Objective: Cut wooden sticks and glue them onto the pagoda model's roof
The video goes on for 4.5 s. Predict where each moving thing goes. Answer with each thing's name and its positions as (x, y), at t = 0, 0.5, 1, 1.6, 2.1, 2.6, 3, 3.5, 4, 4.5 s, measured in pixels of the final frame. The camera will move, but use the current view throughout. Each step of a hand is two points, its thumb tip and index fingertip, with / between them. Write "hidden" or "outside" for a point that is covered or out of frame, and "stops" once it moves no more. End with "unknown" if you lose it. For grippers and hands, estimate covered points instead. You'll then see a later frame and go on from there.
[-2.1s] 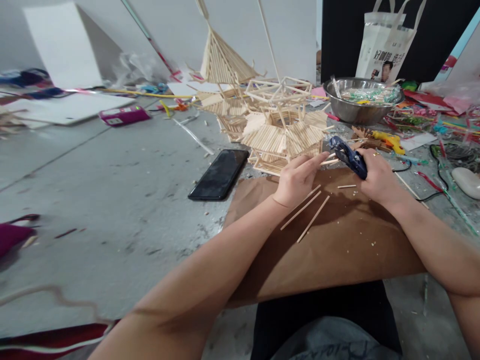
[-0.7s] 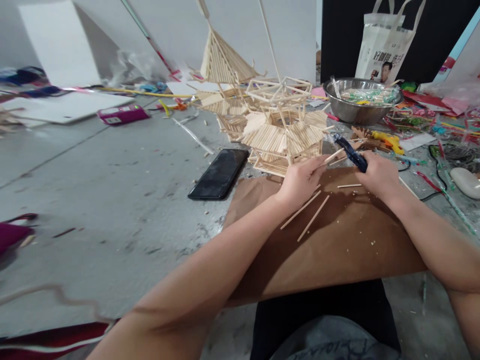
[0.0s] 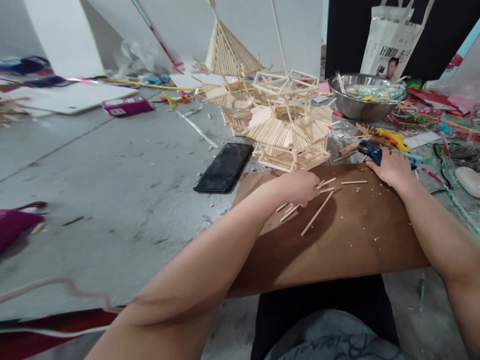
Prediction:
blue cutter pliers: (373, 152) (387, 158) stops
thin wooden stick: (319, 187) (317, 187) (316, 183) (326, 164) (336, 168) (337, 174) (338, 174) (340, 177) (336, 166) (313, 189)
thin wooden stick: hidden hidden hidden hidden (342, 164) (341, 174) (341, 177) (343, 177) (357, 152) (344, 159)
left hand: (316, 194)/(310, 201) (314, 192)/(307, 201) (311, 188)/(309, 198) (329, 172)/(326, 180) (339, 178)/(335, 186) (341, 182)/(341, 186) (342, 184)/(343, 187) (342, 186)/(339, 193) (335, 179)/(334, 186) (307, 196)/(309, 194)
right hand: (367, 161)/(384, 151) (368, 153)/(366, 150) (354, 149)/(349, 150) (357, 131)/(354, 132) (346, 154)/(344, 154) (341, 162)/(339, 159) (341, 172)/(341, 167) (342, 179)/(345, 173) (359, 151)/(362, 151) (351, 165)/(347, 164)

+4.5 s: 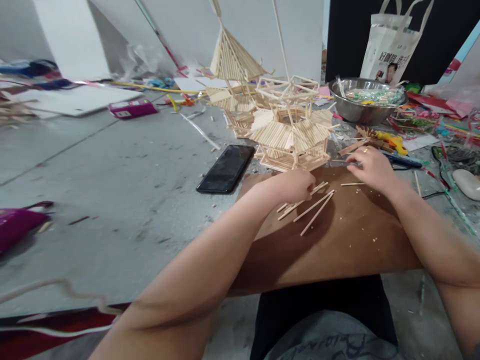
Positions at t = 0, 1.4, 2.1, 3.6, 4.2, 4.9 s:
thin wooden stick: (313, 191) (311, 190) (263, 40) (277, 69) stops
left hand: (307, 197)/(309, 196) (306, 202)/(303, 209) (269, 53)/(266, 68) (276, 70)/(276, 93) (278, 72)/(279, 94) (279, 74)/(280, 93)
right hand: (350, 167)/(347, 166) (326, 195)/(325, 200) (335, 180)/(328, 178) (331, 188)/(324, 188) stops

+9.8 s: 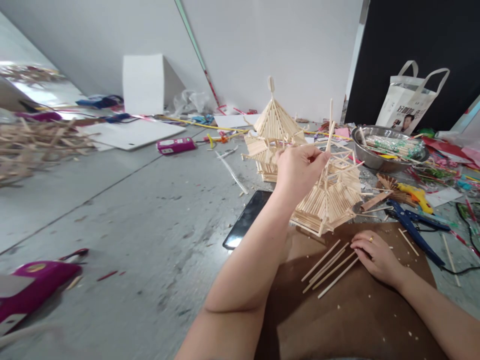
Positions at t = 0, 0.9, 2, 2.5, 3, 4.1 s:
blue cutter pliers: (409, 223) (409, 223) (409, 223) (409, 223) (409, 223) (425, 203)
thin wooden stick: (329, 149) (328, 149) (328, 149) (328, 150) (327, 147) (368, 238)
left hand: (327, 153)/(324, 167) (326, 152)/(320, 170) (327, 152)/(323, 168) (326, 153)/(323, 167) (326, 151)/(324, 166) (376, 242)/(374, 254)
right hand: (359, 249)/(352, 250) (358, 250)/(351, 250) (358, 250)/(351, 250) (358, 250)/(351, 250) (359, 248)/(351, 249) (427, 214)/(432, 210)

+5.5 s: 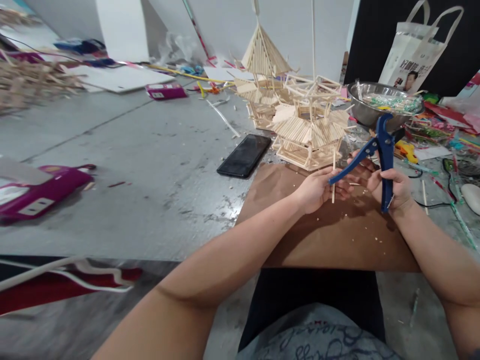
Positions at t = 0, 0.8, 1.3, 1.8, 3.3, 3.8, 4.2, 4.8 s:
blue cutter pliers: (383, 152) (392, 147) (396, 149) (358, 162) (351, 169) stops
left hand: (339, 173)/(345, 177) (336, 172)/(343, 179) (344, 175)/(342, 188) (342, 174)/(342, 178) (341, 182)/(339, 194) stops
right hand: (378, 174)/(360, 160) (388, 167)/(368, 152) (384, 176)/(363, 161) (358, 182)/(360, 161) (357, 188)/(355, 164) (355, 187)/(355, 168) (357, 189)/(354, 172) (356, 188)/(355, 176)

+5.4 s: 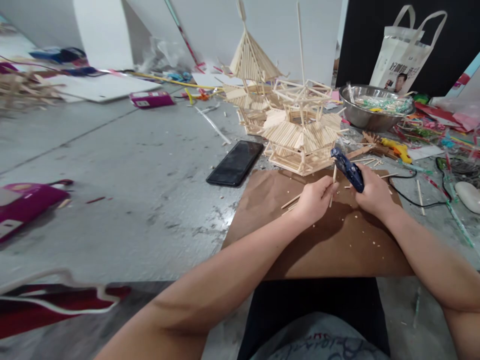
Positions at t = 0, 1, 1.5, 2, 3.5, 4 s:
thin wooden stick: (333, 184) (323, 159) (294, 82) (297, 79) hidden hidden
left hand: (337, 185)/(334, 197) (323, 168)/(323, 173) (299, 82)/(287, 88) (305, 71)/(290, 77) unknown

